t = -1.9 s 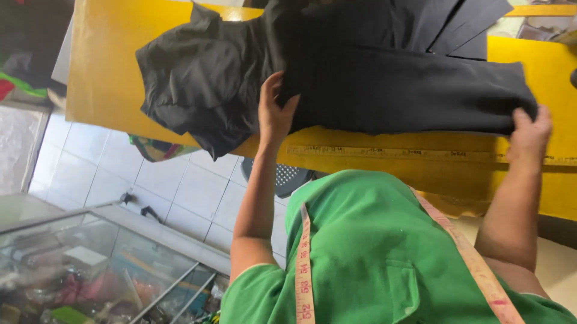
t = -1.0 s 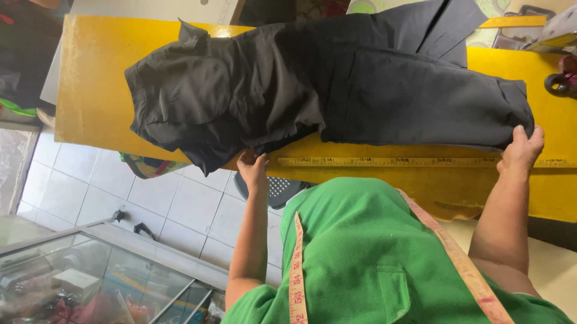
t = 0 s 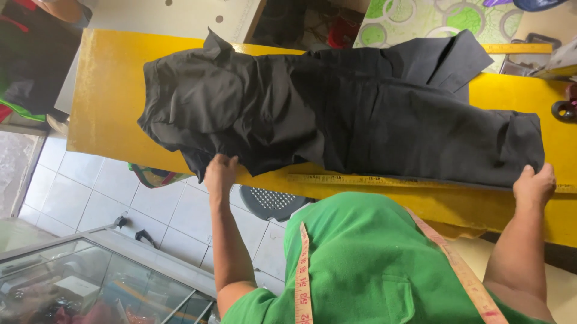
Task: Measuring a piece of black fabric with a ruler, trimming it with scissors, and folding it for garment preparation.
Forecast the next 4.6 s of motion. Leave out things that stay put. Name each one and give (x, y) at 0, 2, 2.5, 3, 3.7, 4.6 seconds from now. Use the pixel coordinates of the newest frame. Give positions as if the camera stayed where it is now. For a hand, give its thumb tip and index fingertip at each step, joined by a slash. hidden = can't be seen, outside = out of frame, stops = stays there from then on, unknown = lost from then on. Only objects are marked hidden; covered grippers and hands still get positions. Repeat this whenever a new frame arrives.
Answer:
black trousers: (335, 115) (337, 99) (334, 103) (331, 102) (326, 103) (315, 106)
left hand: (235, 158)/(229, 163) (299, 159)/(300, 146) (288, 148)/(291, 142) (287, 133)/(289, 129) (291, 140)/(296, 139) (272, 160)/(281, 158)

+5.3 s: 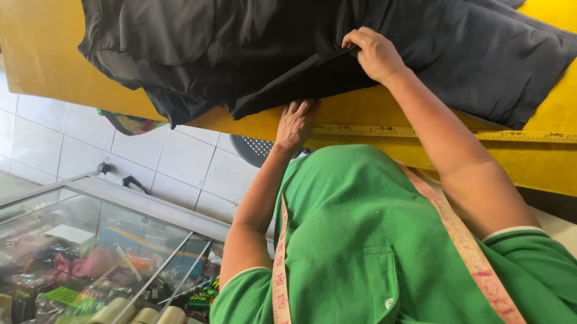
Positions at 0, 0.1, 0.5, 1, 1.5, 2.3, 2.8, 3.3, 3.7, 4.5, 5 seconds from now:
black trousers: (320, 36) (319, 37) (316, 40) (310, 47) (311, 48) (317, 47) (319, 45) (325, 44) (328, 44) (332, 41) (335, 39)
left hand: (311, 113)/(319, 99) (312, 115)/(321, 98) (314, 123)/(321, 107) (286, 114)/(286, 107) (287, 109)/(286, 97) (295, 88)/(297, 87) (287, 66)/(290, 66) (309, 89)/(315, 79) (319, 71)/(328, 67) (321, 90)/(327, 90) (323, 97)/(328, 92)
right hand: (367, 50)/(347, 45) (362, 49)/(348, 45) (341, 64)/(324, 56) (321, 75)/(312, 77) (340, 86)/(325, 87) (335, 79)/(330, 73) (347, 58)/(338, 62) (330, 111)/(326, 97) (335, 112)/(326, 101) (336, 107)/(339, 105) (343, 114)/(344, 109)

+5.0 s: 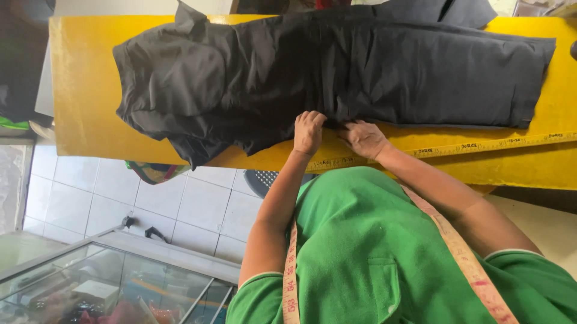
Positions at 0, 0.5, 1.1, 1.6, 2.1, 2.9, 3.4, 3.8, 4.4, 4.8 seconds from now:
black trousers: (325, 76) (323, 78) (316, 81) (315, 84) (316, 82) (318, 83) (316, 86) stops
left hand: (322, 126)/(326, 121) (324, 122)/(326, 124) (312, 120)/(319, 120) (288, 130)/(294, 129) (290, 113)/(293, 115) (314, 124)/(315, 130) (311, 144)/(317, 130) (311, 146)/(315, 133) (309, 147)/(311, 135) (302, 147)/(305, 128)
right hand: (342, 138)/(343, 134) (342, 137)/(344, 136) (334, 111)/(327, 115) (338, 116)/(325, 119) (322, 127)/(323, 117) (324, 117)/(320, 113) (325, 118)/(321, 115) (328, 122)/(327, 124) (322, 123)/(322, 125) (322, 127)/(318, 127)

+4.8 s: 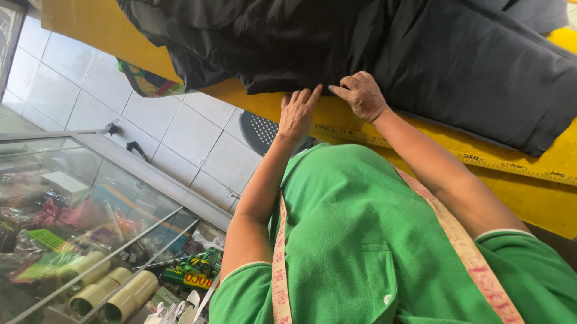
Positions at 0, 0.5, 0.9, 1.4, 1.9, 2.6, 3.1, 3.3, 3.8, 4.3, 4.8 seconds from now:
black trousers: (344, 43) (343, 43) (347, 28) stops
red tailor's chalk: hidden hidden hidden hidden hidden hidden hidden hidden hidden outside (339, 86)
left hand: (309, 105)/(319, 85) (306, 109)/(318, 90) (309, 108)/(323, 94) (314, 99)/(316, 99) (311, 102)/(319, 92) (309, 102)/(317, 92) (317, 101)/(322, 88) (316, 99)/(321, 89) (317, 96)/(319, 91) (317, 91)/(321, 86) (323, 99)/(327, 89)
right hand: (337, 90)/(332, 89) (338, 93)/(326, 91) (341, 90)/(334, 86) (341, 95)/(333, 87) (354, 110)/(344, 93) outside outside outside outside outside (342, 86)/(345, 85)

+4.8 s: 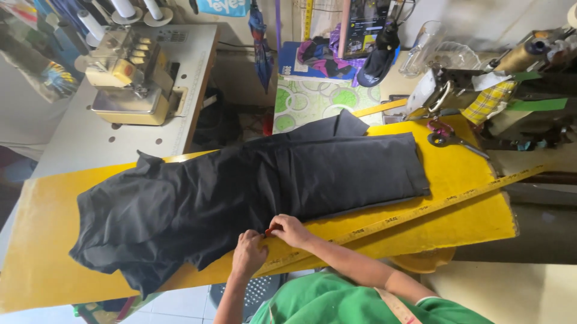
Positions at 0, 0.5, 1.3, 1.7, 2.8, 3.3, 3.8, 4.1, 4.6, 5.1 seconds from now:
black trousers: (252, 191) (252, 191) (252, 191) (252, 191) (252, 191) (251, 204) (249, 205) (251, 200) (253, 196) (247, 199)
red tailor's chalk: (268, 232) (258, 235) (248, 233) (256, 240) (238, 251) (186, 280) hidden hidden hidden hidden
left hand: (264, 246)/(263, 237) (262, 241)/(258, 239) (250, 235)/(245, 238) (259, 243)/(253, 238) (240, 253)/(237, 245) (203, 271)/(185, 271) (190, 263)/(188, 258) (187, 254)/(183, 247) (185, 242)/(187, 237) (184, 241)/(185, 237)
right hand: (270, 231)/(271, 229) (259, 236)/(258, 233) (272, 246)/(262, 239) (274, 246)/(264, 241) (263, 244)/(260, 237) (269, 238)/(265, 234) (263, 233)/(259, 231) (264, 229)/(259, 227) (253, 227)/(249, 227) (253, 221)/(247, 222)

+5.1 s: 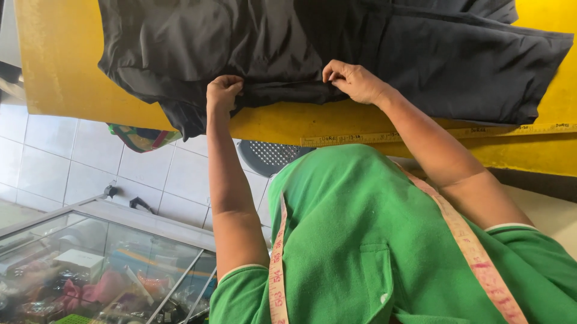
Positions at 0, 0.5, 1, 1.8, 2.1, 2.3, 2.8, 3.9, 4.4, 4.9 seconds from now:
black trousers: (329, 50) (328, 49) (331, 48) (339, 43) (332, 45) (333, 45) (336, 40) (335, 41) (336, 42) (342, 41)
left hand: (240, 85)/(242, 81) (239, 84)/(238, 79) (239, 85)/(239, 79) (235, 87)/(231, 74) (238, 90)/(232, 81) (238, 90)/(233, 81) (240, 91)/(240, 81) (232, 86)/(232, 81) stops
right hand: (333, 82)/(326, 81) (328, 104)/(329, 93) (330, 91)/(330, 88) (331, 82)/(332, 75) (325, 84)/(328, 80) (325, 84)/(328, 82) (328, 80)/(331, 76) stops

